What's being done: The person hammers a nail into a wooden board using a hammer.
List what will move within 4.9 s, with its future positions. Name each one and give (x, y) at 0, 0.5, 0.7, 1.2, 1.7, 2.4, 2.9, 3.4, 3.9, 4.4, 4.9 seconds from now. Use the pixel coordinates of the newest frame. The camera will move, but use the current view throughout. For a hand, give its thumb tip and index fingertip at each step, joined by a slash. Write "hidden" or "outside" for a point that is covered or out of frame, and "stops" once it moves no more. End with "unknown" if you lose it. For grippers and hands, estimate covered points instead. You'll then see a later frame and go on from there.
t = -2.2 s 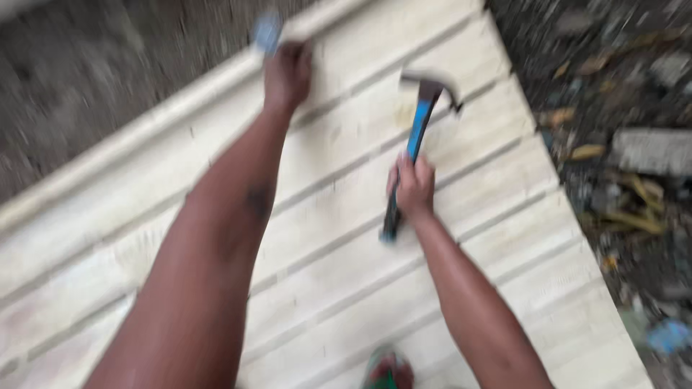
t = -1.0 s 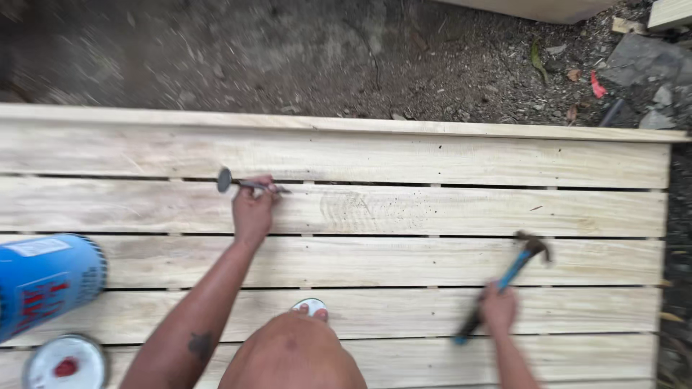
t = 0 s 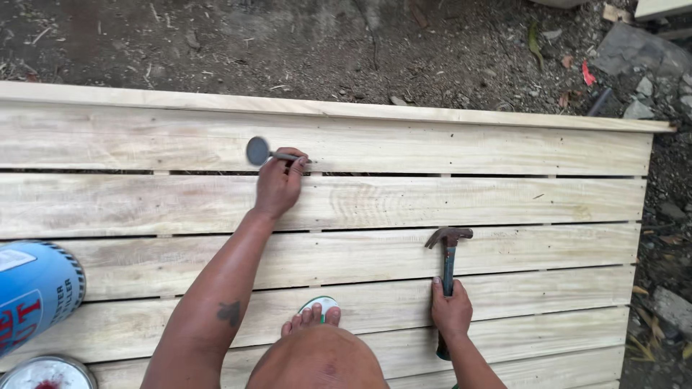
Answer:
claw hammer with blue and black handle: (449, 272) (440, 254) (423, 222) (367, 203) (422, 258) (402, 251) (400, 263) (383, 247) (392, 243) (369, 244) (411, 273)
metal nail punch with round flat head: (278, 156) (302, 162) (309, 161) (326, 157) (285, 157) (294, 118) (289, 183) (298, 176) (312, 179) (329, 193) (296, 218)
left hand: (301, 158)/(304, 156) (316, 164)/(313, 163) (315, 168)/(312, 159) (321, 171)/(319, 163) (303, 160)/(306, 157) (312, 129)/(314, 132) (306, 190)/(307, 189) (312, 186)/(312, 185) (319, 188)/(316, 186) (321, 197)/(320, 191) (313, 223)/(313, 227)
right hand: (436, 279)/(442, 292) (428, 274)/(425, 265) (413, 253)/(399, 252) (368, 228)/(375, 248) (419, 270)/(405, 290) (403, 266)/(390, 287) (398, 278)/(389, 300) (382, 270)/(378, 290) (391, 281)/(384, 292) (372, 269)/(377, 289) (407, 291)/(403, 310)

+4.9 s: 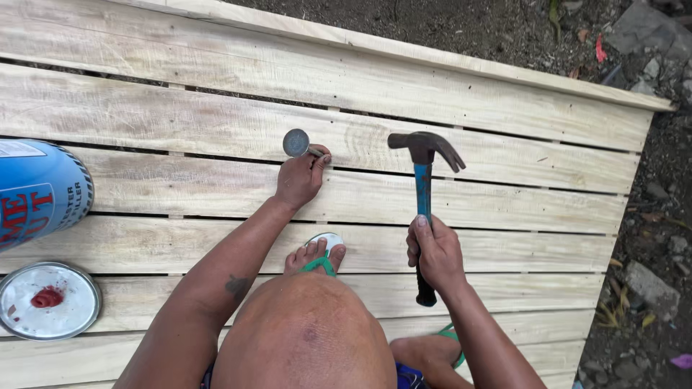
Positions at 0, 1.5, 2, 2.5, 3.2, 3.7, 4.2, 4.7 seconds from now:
claw hammer with blue and black handle: (424, 200) (464, 180) (424, 210) (420, 209) (419, 220) (425, 251) (394, 265) (414, 302)
metal nail punch with round flat head: (309, 149) (288, 154) (273, 222) (197, 280) (301, 174) (336, 178) (322, 169) (308, 206)
left hand: (325, 156)/(325, 161) (319, 155)/(323, 150) (305, 234)/(300, 224) (235, 291)/(229, 282) (320, 179)/(320, 176) (334, 183)/(333, 176) (328, 186)/(327, 181) (323, 216)/(323, 214)
right hand: (419, 215)/(412, 236) (455, 192)/(451, 213) (406, 215)/(404, 226) (404, 216)/(401, 228) (403, 225)/(399, 234) (415, 277)/(408, 275) (379, 286)/(378, 300) (403, 310)/(395, 323)

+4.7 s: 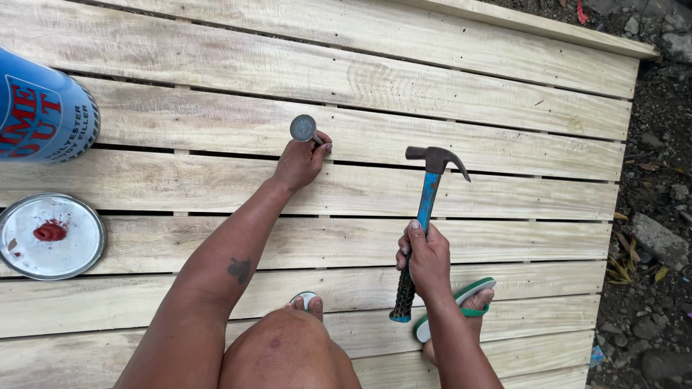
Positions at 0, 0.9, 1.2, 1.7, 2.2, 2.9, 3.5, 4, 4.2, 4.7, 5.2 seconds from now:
claw hammer with blue and black handle: (425, 212) (405, 186) (423, 200) (422, 149) (407, 156) (406, 218) (463, 282) (404, 245) (421, 241) (412, 248) (408, 251)
metal nail punch with round flat head: (313, 135) (330, 132) (310, 61) (325, 72) (318, 81) (311, 159) (333, 176) (294, 181) (304, 177) (303, 192) (315, 205)
left hand: (328, 144)/(327, 144) (333, 139)/(329, 140) (327, 75)/(328, 77) (335, 83)/(333, 81) (333, 98)/(332, 98) (324, 171)/(324, 168) (323, 177)/(328, 171) (315, 178)/(317, 172) (319, 177)/(318, 174) (320, 200)/(319, 196) (322, 208)/(323, 202)
right hand: (414, 220)/(406, 237) (391, 200)/(393, 220) (413, 207)/(406, 226) (406, 174)/(399, 189) (396, 169)/(394, 189) (395, 230)/(391, 252) (396, 269)/(390, 277) (392, 252)/(391, 264) (406, 253)/(404, 270) (400, 266)/(400, 278) (397, 273)/(397, 285)

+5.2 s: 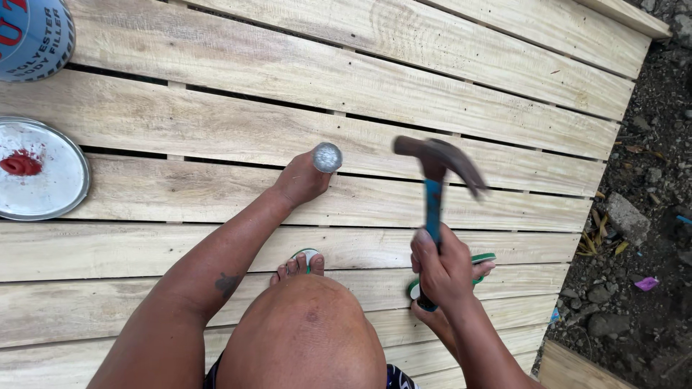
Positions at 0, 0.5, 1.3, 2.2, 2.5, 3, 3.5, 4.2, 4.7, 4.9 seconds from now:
claw hammer with blue and black handle: (434, 214) (419, 207) (544, 325) (454, 270) (458, 268) (456, 306) (381, 324) (378, 313) (376, 285) (369, 264)
metal nail punch with round flat head: (327, 161) (356, 161) (331, 159) outside outside (284, 199) (325, 191) (318, 171) (334, 180) (331, 178)
left hand: (333, 165)/(336, 158) (345, 172)/(350, 167) (359, 157)/(338, 169) outside outside (296, 215)/(294, 204) (329, 200)/(329, 196) (327, 186)/(330, 183) (333, 189)/(333, 185) (333, 189)/(334, 183)
right hand: (422, 235)/(417, 247) (412, 231)/(413, 245) (543, 342)/(551, 347) (444, 274)/(443, 286) (442, 285)/(441, 284) (450, 317)/(454, 321) (368, 332)/(366, 336) (368, 318)/(364, 321) (368, 302)/(371, 297) (361, 286)/(364, 293)

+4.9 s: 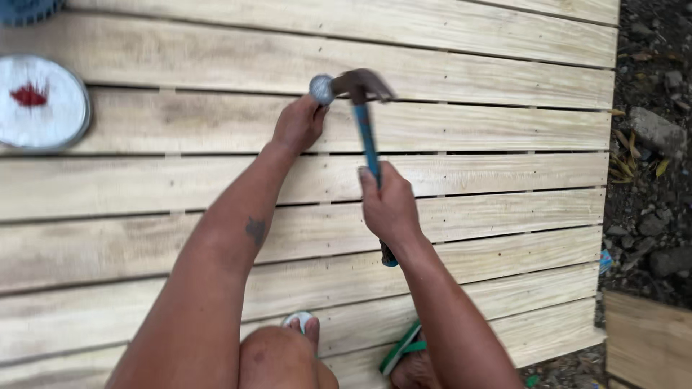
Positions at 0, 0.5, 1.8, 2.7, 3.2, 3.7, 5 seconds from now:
claw hammer with blue and black handle: (370, 151) (405, 253) (401, 211) (415, 224) (364, 210) (416, 261) (425, 286)
metal nail punch with round flat head: (321, 96) (305, 134) (308, 143) (311, 159) (324, 163) (306, 187) (300, 214)
left hand: (326, 108)/(325, 102) (319, 144)/(322, 141) (321, 147)/(322, 145) (322, 168)/(323, 167) (328, 171)/(329, 164) (320, 196)/(322, 190) (316, 216)/(317, 213)
right hand: (366, 175)/(372, 188) (395, 259)/(389, 274) (391, 225)/(393, 242) (403, 244)/(398, 257) (360, 232)/(376, 244) (405, 267)/(401, 285) (413, 289)/(411, 306)

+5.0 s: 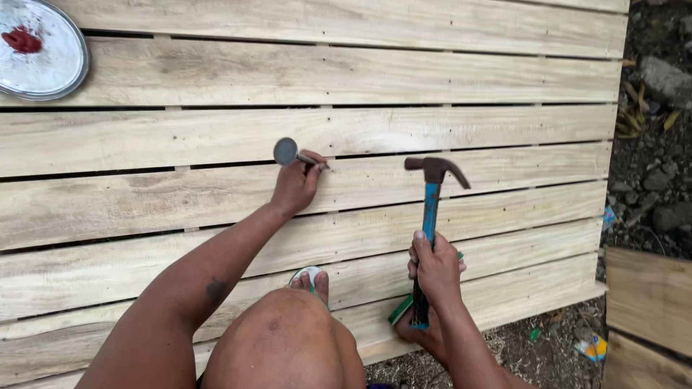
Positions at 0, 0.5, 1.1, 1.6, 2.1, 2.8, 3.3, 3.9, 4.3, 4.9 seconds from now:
claw hammer with blue and black handle: (429, 223) (399, 223) (386, 214) (414, 253) (402, 251) (428, 253) (427, 276) (453, 311) (467, 361) (455, 366)
metal nail punch with round flat head: (303, 158) (322, 158) (314, 150) (318, 193) (328, 199) (323, 162) (283, 121) (295, 306) outside (328, 349)
left hand: (319, 159)/(320, 156) (329, 168)/(327, 164) (327, 163)/(327, 158) (328, 198)/(329, 192) (331, 203)/(335, 195) (335, 167)/(334, 162) (328, 129)/(329, 131) (322, 309)/(322, 300) outside (341, 353)/(340, 347)
right hand: (418, 225)/(415, 242) (390, 237)/(393, 254) (381, 236)/(387, 248) (403, 266)/(405, 278) (398, 274)/(400, 285) (424, 262)/(421, 278) (427, 286)/(433, 304) (445, 324)/(450, 329) (459, 371)/(460, 377) (446, 381)/(447, 386)

